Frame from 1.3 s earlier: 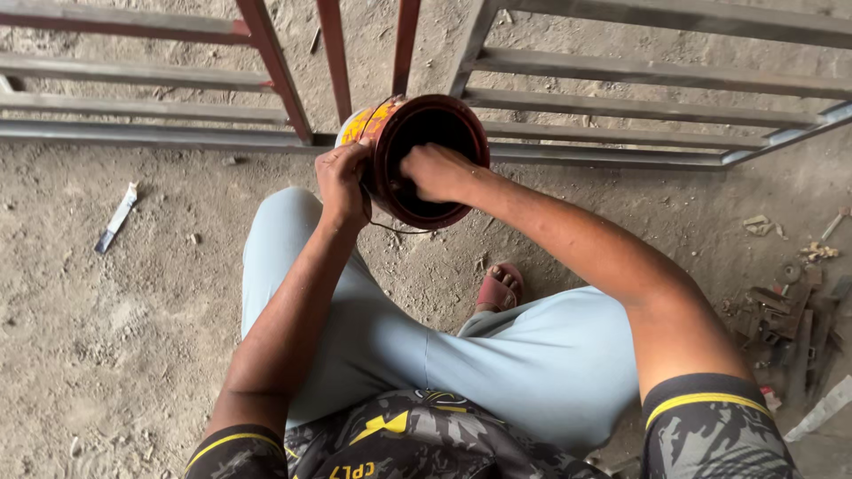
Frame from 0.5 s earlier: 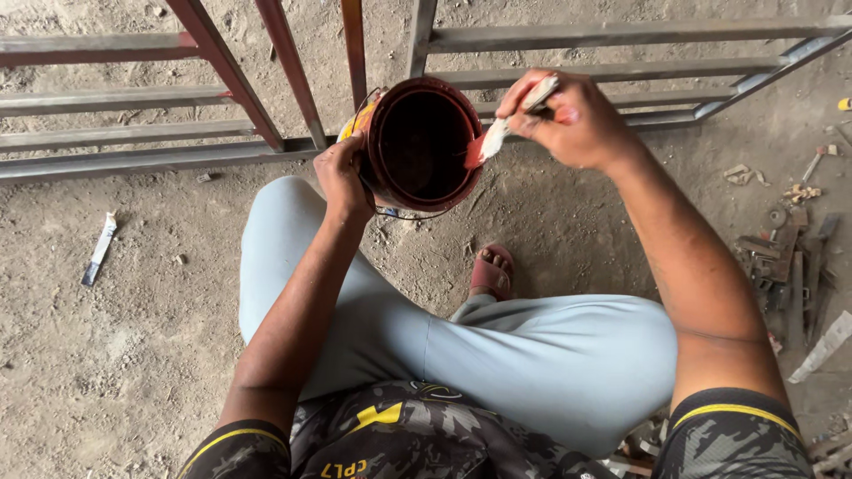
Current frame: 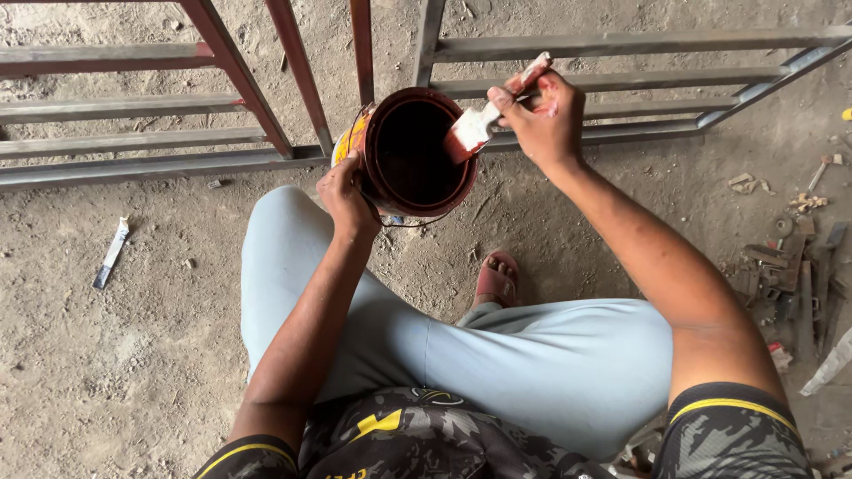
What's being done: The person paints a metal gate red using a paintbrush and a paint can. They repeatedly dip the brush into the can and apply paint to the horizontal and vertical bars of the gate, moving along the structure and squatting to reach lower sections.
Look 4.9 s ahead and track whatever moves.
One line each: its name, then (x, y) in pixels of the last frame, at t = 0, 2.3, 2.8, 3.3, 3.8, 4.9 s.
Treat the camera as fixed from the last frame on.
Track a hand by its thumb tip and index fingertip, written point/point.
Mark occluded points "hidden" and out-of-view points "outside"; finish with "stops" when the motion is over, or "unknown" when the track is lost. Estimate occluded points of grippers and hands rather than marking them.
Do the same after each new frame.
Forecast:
open paint can with yellow label: (410, 152) (358, 137) (374, 124) (373, 130) (360, 136) (343, 153)
white-handled paintbrush: (490, 116) hidden hidden outside (515, 35) (487, 90)
left hand: (352, 155)/(360, 171) (285, 155)/(295, 165) (301, 143)/(312, 156) (299, 145)/(312, 148) (279, 158)/(287, 179) (261, 175)/(270, 199)

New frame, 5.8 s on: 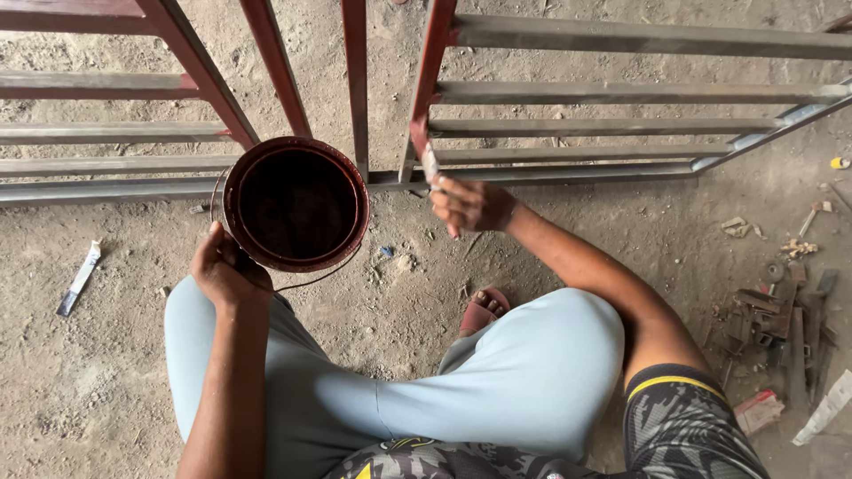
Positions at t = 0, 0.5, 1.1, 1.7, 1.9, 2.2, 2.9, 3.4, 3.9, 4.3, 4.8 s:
open paint can with yellow label: (296, 204) (295, 206) (277, 205) (275, 211) (278, 215) (283, 219) (298, 219) (361, 217) (456, 193) (461, 202) (446, 187)
white-handled paintbrush: (431, 170) (458, 139) (414, 205) (424, 188) (417, 206) (416, 195) (460, 196) (530, 171) (469, 213) (449, 219) (529, 176)
left hand: (214, 226)/(219, 245) (211, 227)/(216, 249) (195, 235)/(203, 260) (191, 242)/(201, 268) (195, 245)/(205, 273) (199, 249)/(209, 275) (215, 246)/(222, 269) (297, 223)/(300, 236) (407, 183)/(409, 202) (412, 192)/(412, 212) (393, 179)/(403, 189)
right hand: (436, 211)/(439, 206) (461, 179)/(467, 177) (417, 226)/(415, 224) (425, 215)/(429, 218) (426, 237)/(422, 235) (420, 219)/(417, 218) (457, 227)/(458, 219) (540, 179)/(549, 176) (471, 212)/(456, 209) (464, 219)/(452, 218) (544, 181)/(547, 173)

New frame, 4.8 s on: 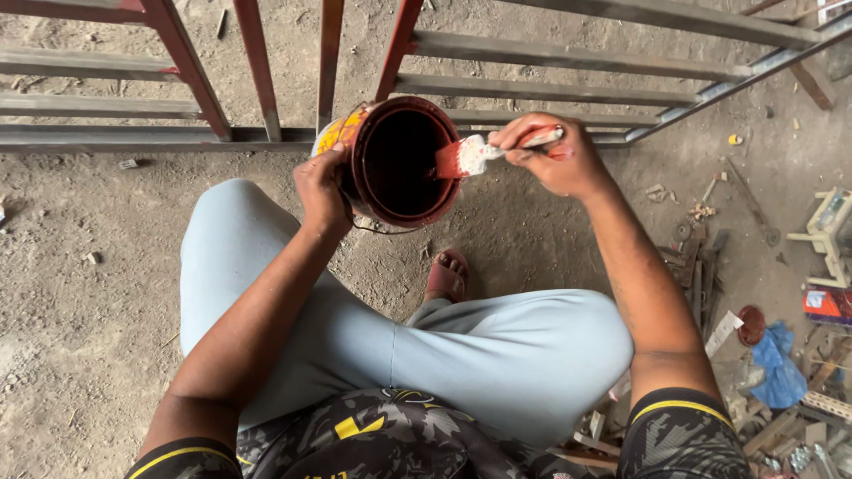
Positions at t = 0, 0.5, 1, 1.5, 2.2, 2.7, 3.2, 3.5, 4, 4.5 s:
open paint can with yellow label: (397, 161) (393, 158) (386, 149) (363, 150) (366, 150) (375, 145) (391, 154) (393, 154) (388, 159) (375, 157)
white-handled paintbrush: (489, 152) (491, 137) (538, 92) outside outside outside outside outside outside outside
left hand: (337, 150)/(349, 161) (334, 147)/(345, 157) (321, 139)/(328, 157) (294, 145)/(301, 160) (291, 148)/(292, 169) (301, 146)/(301, 167) (324, 145)/(323, 166) (329, 145)/(327, 164) (322, 149)/(321, 166) (305, 148)/(304, 171)
right hand: (504, 158)/(508, 149) (520, 119)/(523, 115) (578, 66)/(582, 64) outside outside outside outside outside (653, 23)/(667, 19) (637, 18)/(655, 16)

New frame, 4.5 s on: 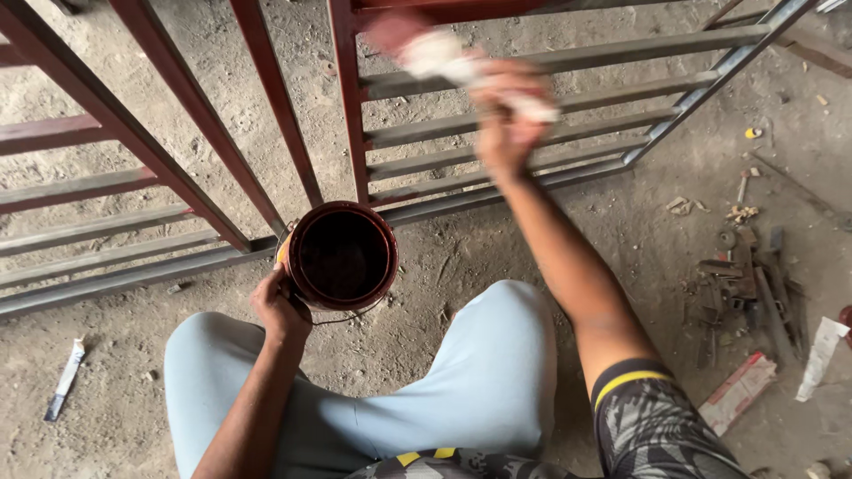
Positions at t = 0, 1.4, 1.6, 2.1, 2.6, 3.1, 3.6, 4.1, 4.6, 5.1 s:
open paint can with yellow label: (341, 255) (335, 254) (334, 252) (337, 253) (337, 259) (329, 252) (320, 258) (328, 251) (338, 252) (410, 310)
white-handled paintbrush: (459, 69) (636, 35) (528, 49) (594, 43) (657, 38) (656, 46) (734, 73) (609, 63) (685, 95) (548, 305)
left hand: (277, 268)/(279, 288) (269, 264)/(269, 280) (268, 262)/(268, 280) (270, 263)/(270, 282) (272, 268)/(273, 285) (262, 265)/(261, 284) (252, 268)/(251, 287) (261, 258)/(259, 276) (267, 257)/(264, 281) (353, 330)/(358, 325)
right hand: (491, 90)/(505, 84) (630, 57)/(643, 57) (528, 78)/(535, 77) (654, 33)/(676, 26) (663, 55)/(692, 47) (663, 62)/(683, 57) (729, 70)/(750, 70) (617, 88)/(637, 86) (686, 108)/(706, 108) (580, 320)/(605, 306)

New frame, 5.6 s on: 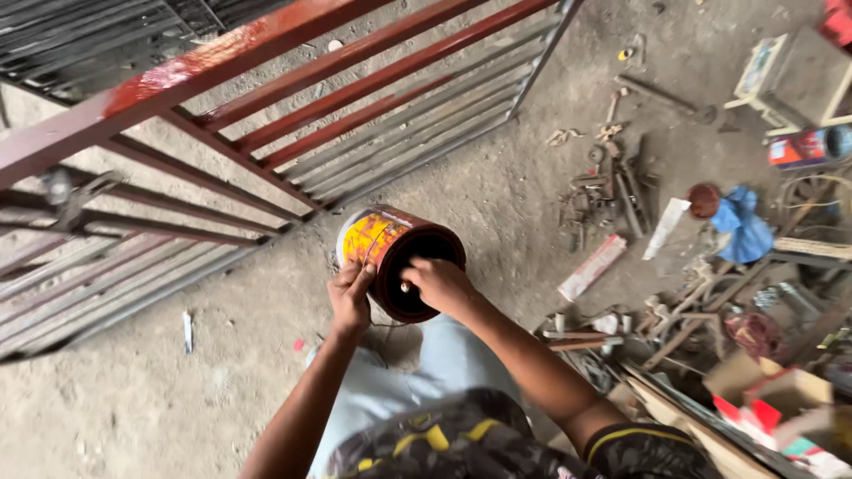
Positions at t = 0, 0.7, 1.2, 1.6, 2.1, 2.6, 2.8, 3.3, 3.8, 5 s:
open paint can with yellow label: (403, 262) (425, 295) (422, 306) (416, 300) (393, 279) (373, 248) (371, 252) (362, 244) (358, 246) (371, 233)
white-handled paintbrush: (406, 285) (511, 319) (548, 314) (523, 267) (526, 227) (429, 128) (422, 123) (390, 148) (526, 90) (475, 126)
left hand: (372, 267)/(373, 276) (373, 306)/(382, 314) (375, 312)/(375, 343) (383, 308)/(377, 341) (347, 296)/(356, 301) (322, 278)/(328, 290) (319, 274)/(319, 295) (310, 264)/(309, 280) (305, 266)/(308, 287) (322, 249)/(323, 268)
right hand: (423, 281)/(409, 278) (513, 326)/(515, 319) (567, 313)/(576, 304) (538, 258)/(550, 255) (562, 228)/(568, 223) (442, 135)/(445, 127) (433, 131)/(435, 125) (401, 165)/(404, 158) (525, 101)/(527, 96) (489, 133)/(492, 131)

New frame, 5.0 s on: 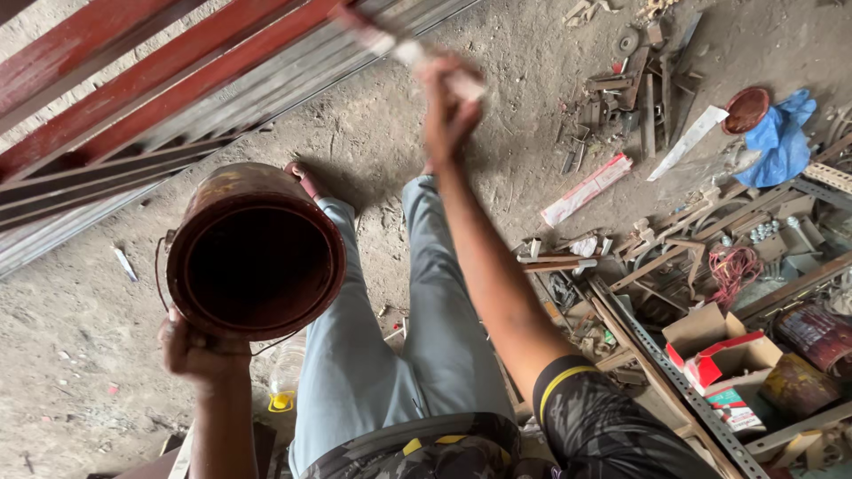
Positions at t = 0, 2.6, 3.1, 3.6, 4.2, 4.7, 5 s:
open paint can with yellow label: (256, 257) (284, 255) (290, 251) (295, 252) (285, 259) (271, 288) (227, 300)
white-handled paintbrush: (406, 52) outside (559, 25) (566, 21) (573, 18) (287, 136) (343, 159)
left hand: (176, 313)/(185, 338) (200, 304)/(215, 333) (210, 298)/(223, 326) (210, 297)/(224, 323) (208, 312)/(225, 335) (200, 343)/(219, 358) (182, 344)/(198, 349)
right hand: (432, 66)/(436, 61) outside (567, 37)/(575, 31) unknown

